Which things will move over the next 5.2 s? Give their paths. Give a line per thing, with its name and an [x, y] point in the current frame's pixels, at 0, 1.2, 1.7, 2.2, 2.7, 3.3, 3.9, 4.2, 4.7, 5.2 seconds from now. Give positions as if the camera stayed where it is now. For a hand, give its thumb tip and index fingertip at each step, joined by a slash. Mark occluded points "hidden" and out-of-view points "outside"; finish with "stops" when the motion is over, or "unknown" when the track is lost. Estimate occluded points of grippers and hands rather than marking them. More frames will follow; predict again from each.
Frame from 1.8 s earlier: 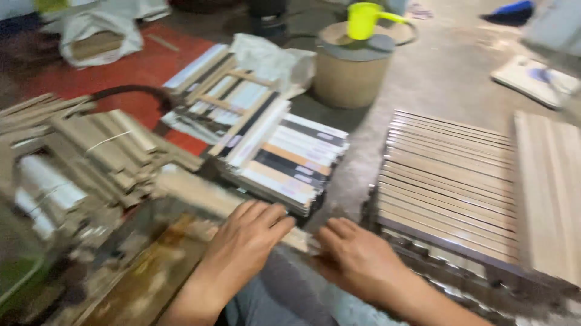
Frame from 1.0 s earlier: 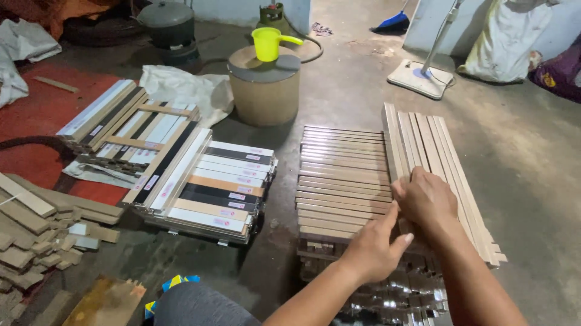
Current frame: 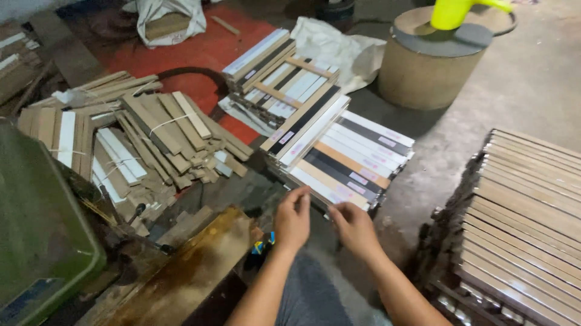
white slat with pink label: [319, 132] [315, 129] [324, 136] [281, 187] [183, 286] [149, 284] [146, 279] stops
left hand: [306, 195]/[308, 187] [280, 196]/[278, 189] [285, 196]/[282, 194] [233, 259]/[241, 251] outside outside outside outside outside [142, 295]/[131, 291]
right hand: [330, 208]/[331, 210] [296, 173]/[302, 153] [305, 166]/[311, 161] [256, 244]/[255, 235] [242, 226]/[255, 215] [220, 222]/[227, 218] [222, 218]/[224, 215] [223, 216]/[227, 213] [224, 217]/[226, 213] [221, 221]/[228, 215]

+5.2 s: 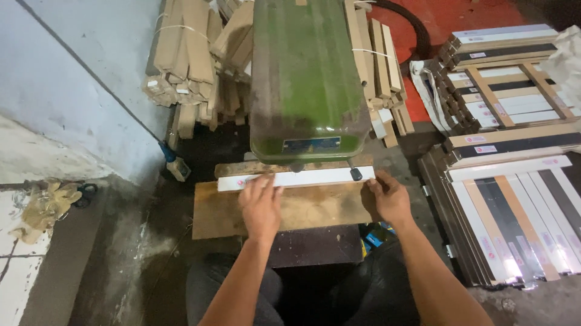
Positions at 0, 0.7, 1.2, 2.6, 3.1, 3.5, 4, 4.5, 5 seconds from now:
white slat with pink label: [297, 178] [292, 180] [296, 180] [296, 178] [299, 179] [298, 178] [298, 178] [322, 177] [332, 176]
drill press feed handle with black knob: [356, 174] [358, 171] [359, 169] [371, 152] [350, 174] [354, 173] stops
left hand: [282, 187]/[275, 177] [284, 189]/[282, 179] [281, 188]/[280, 179] [280, 189]/[284, 180] [278, 191]/[284, 180] [279, 191]/[284, 180] [230, 183]/[212, 181] [239, 187]/[240, 188] [252, 183]/[255, 184]
right hand: [375, 181]/[378, 178] [337, 153]/[335, 169] [358, 83]/[350, 80] [370, 159]/[368, 152] [369, 89]/[368, 87] [360, 128]/[357, 120] [375, 175]/[378, 176] [397, 176]/[398, 175] [408, 177]/[407, 176]

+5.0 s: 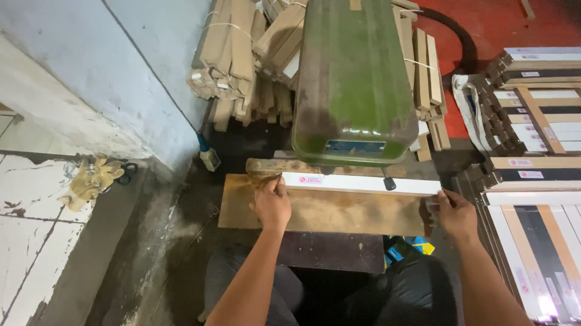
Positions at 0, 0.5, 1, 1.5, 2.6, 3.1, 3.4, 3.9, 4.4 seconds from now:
drill press feed handle with black knob: [389, 183] [389, 183] [392, 183] [396, 183] [402, 169] [419, 145] [384, 183] [392, 185] [388, 184]
left hand: [281, 180]/[283, 183] [310, 191]/[310, 177] [311, 199]/[313, 180] [311, 201]/[313, 181] [314, 202]/[318, 183] [313, 202]/[319, 183] [314, 201]/[319, 183] [314, 203]/[319, 184] [283, 182]/[284, 180]
right hand: [442, 194]/[441, 193] [416, 184]/[411, 192] [368, 159]/[365, 169] [416, 104]/[404, 92] [402, 186]/[401, 169] [415, 151]/[417, 138] [409, 102]/[410, 99] [401, 179]/[390, 180] [438, 190]/[443, 192]

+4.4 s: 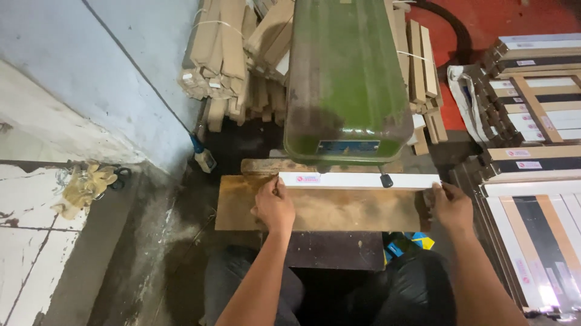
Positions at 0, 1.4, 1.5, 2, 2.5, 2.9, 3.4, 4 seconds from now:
white slat with pink label: [360, 180] [391, 180] [390, 180] [390, 180] [391, 180] [390, 180] [392, 182] [394, 184]
drill press feed handle with black knob: [386, 180] [386, 180] [386, 180] [384, 180] [382, 180] [401, 166] [399, 166] [415, 130]
left hand: [279, 182]/[281, 179] [309, 182]/[309, 183] [310, 182]/[308, 183] [311, 183]/[309, 183] stops
right hand: [437, 185]/[441, 186] [438, 180]/[443, 168] [406, 183]/[401, 180] [361, 129]/[354, 131] [416, 109]/[405, 90] [403, 184]/[401, 163] [402, 185]/[401, 165] [420, 129]/[421, 124]

